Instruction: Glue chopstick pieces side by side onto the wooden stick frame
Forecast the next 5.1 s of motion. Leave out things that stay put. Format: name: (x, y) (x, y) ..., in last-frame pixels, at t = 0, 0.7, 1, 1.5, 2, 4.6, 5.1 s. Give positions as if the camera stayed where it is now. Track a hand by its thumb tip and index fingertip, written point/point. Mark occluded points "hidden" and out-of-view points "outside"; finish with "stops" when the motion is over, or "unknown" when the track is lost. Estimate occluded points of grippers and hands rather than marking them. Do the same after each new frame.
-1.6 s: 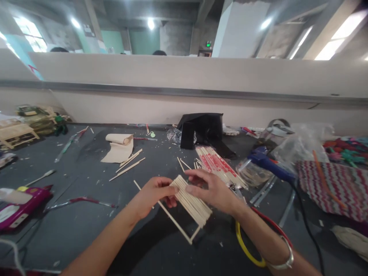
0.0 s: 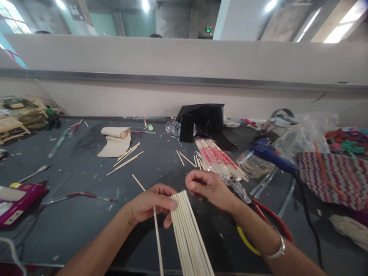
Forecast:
wooden stick frame with chopstick slats: (184, 239) (182, 237) (181, 216) (179, 207) (177, 196) (175, 194) (175, 194)
left hand: (176, 206)/(181, 210) (174, 202)/(178, 205) (169, 188)/(174, 192) (168, 183)/(170, 185) (165, 176)/(166, 180) (143, 184)/(138, 200) (114, 170)/(114, 175)
right hand: (186, 184)/(188, 188) (186, 198)/(183, 196) (212, 156)/(218, 171) (196, 171)/(191, 174) (211, 163)/(220, 176) unknown

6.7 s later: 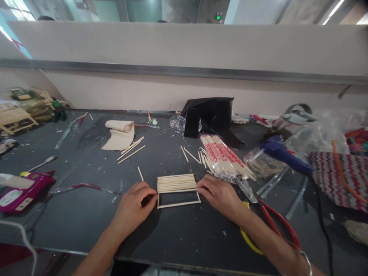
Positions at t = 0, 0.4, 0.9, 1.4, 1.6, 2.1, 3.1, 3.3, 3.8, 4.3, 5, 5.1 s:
cut chopstick piece: (178, 190) (178, 190) (177, 190) (178, 190) (178, 189) (178, 190) (178, 193) (180, 195) (177, 192) (165, 176) (155, 169) (156, 170)
blue hot glue gun: (282, 153) (282, 153) (282, 153) (282, 153) (282, 153) (282, 153) (282, 153) (282, 153) (282, 153) (279, 152) (184, 188) (182, 189)
left hand: (154, 194)/(157, 197) (155, 194)/(158, 197) (155, 194)/(157, 197) (156, 194)/(159, 197) (156, 195)/(159, 196) (155, 194)/(159, 196) (159, 197)/(157, 200) (160, 199)/(160, 199) (161, 198)/(166, 194) (156, 189)/(159, 187) (151, 187)/(154, 184) (151, 187)/(155, 184)
right hand: (198, 187)/(199, 191) (197, 187)/(199, 192) (203, 187)/(202, 192) (202, 189)/(199, 194) (202, 189)/(198, 193) (201, 189)/(198, 193) (198, 189)/(202, 194) (198, 190)/(204, 196) (203, 188)/(204, 191) (273, 156)/(278, 142) (186, 195)/(180, 194) (183, 195)/(180, 195)

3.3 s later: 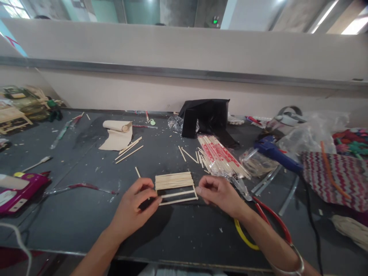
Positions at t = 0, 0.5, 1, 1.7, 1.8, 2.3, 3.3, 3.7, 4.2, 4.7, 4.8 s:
cut chopstick piece: (177, 194) (175, 191) (162, 176) (153, 169) stops
blue hot glue gun: (275, 152) (275, 152) (272, 151) (181, 187) (179, 188) (177, 189) (176, 188) (177, 188) (176, 188) (180, 185) (188, 182)
left hand: (157, 198)/(158, 198) (159, 197)/(164, 193) (153, 189)/(157, 186) (149, 186)/(152, 183) stops
right hand: (195, 189)/(201, 195) (200, 186)/(201, 189) (266, 156)/(270, 142) (183, 193)/(178, 193) (181, 194)/(177, 194) (179, 194)/(177, 196) (177, 194)/(175, 195) (177, 194)/(175, 193) (177, 194)/(175, 192) (182, 191)/(179, 191) (190, 188)/(186, 189)

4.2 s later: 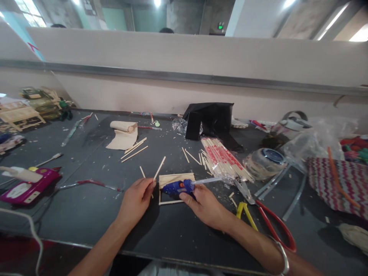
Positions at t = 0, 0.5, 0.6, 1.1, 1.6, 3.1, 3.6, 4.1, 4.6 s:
cut chopstick piece: (159, 169) (159, 168) (159, 169) (158, 169) (158, 168) (160, 169) (170, 180) (176, 190) (175, 190)
blue hot glue gun: (180, 188) (184, 185) (192, 182) (218, 184) (222, 188) (281, 156) (274, 148) (274, 152) (274, 152)
left hand: (154, 184)/(157, 184) (154, 184)/(156, 184) (154, 184)/(157, 184) (154, 184)/(157, 184) (154, 184)/(156, 184) (153, 184)/(155, 178) (157, 187)/(161, 183) (167, 193)/(171, 192) (150, 189)/(155, 189)
right hand: (180, 193)/(178, 192) (186, 190)/(182, 190) (193, 188)/(189, 189) (218, 190)/(220, 201) (224, 193)/(227, 207) (272, 163)/(274, 151) (264, 150)/(266, 143) (187, 195)/(186, 194) (188, 190)/(191, 194)

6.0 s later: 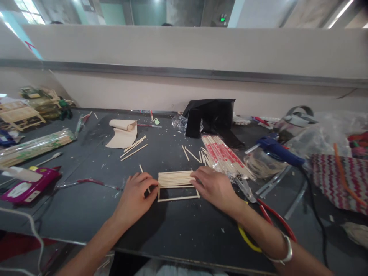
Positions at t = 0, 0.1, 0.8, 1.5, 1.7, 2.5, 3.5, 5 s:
cut chopstick piece: (141, 169) (141, 169) (141, 169) (141, 169) (141, 169) (141, 169) (141, 169) (148, 179)
left hand: (157, 186)/(159, 186) (162, 183)/(164, 180) (172, 188)/(171, 184) (172, 188)/(172, 184) (169, 183)/(169, 179) (159, 185)/(155, 186) (160, 186)/(155, 186) (132, 174)/(135, 177)
right hand: (193, 179)/(193, 179) (199, 173)/(198, 174) (193, 186)/(193, 180) (194, 184)/(195, 183) (199, 179)/(197, 179) (195, 184)/(196, 187) (193, 185)/(197, 186) (197, 187)/(194, 189)

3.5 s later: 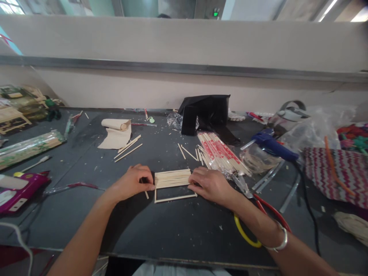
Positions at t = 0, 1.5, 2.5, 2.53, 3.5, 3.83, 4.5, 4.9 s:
cut chopstick piece: (143, 184) (143, 181) (178, 191) stops
left hand: (156, 187)/(151, 187) (127, 176)/(129, 179) (162, 186)/(165, 190) (162, 186)/(165, 190) (158, 188)/(158, 193) stops
right hand: (190, 185)/(194, 185) (193, 187)/(191, 188) (198, 187)/(199, 189) (199, 187)/(199, 188) (203, 181)/(202, 182) (198, 183)/(197, 185) (199, 182)/(200, 185) (199, 183)/(200, 186)

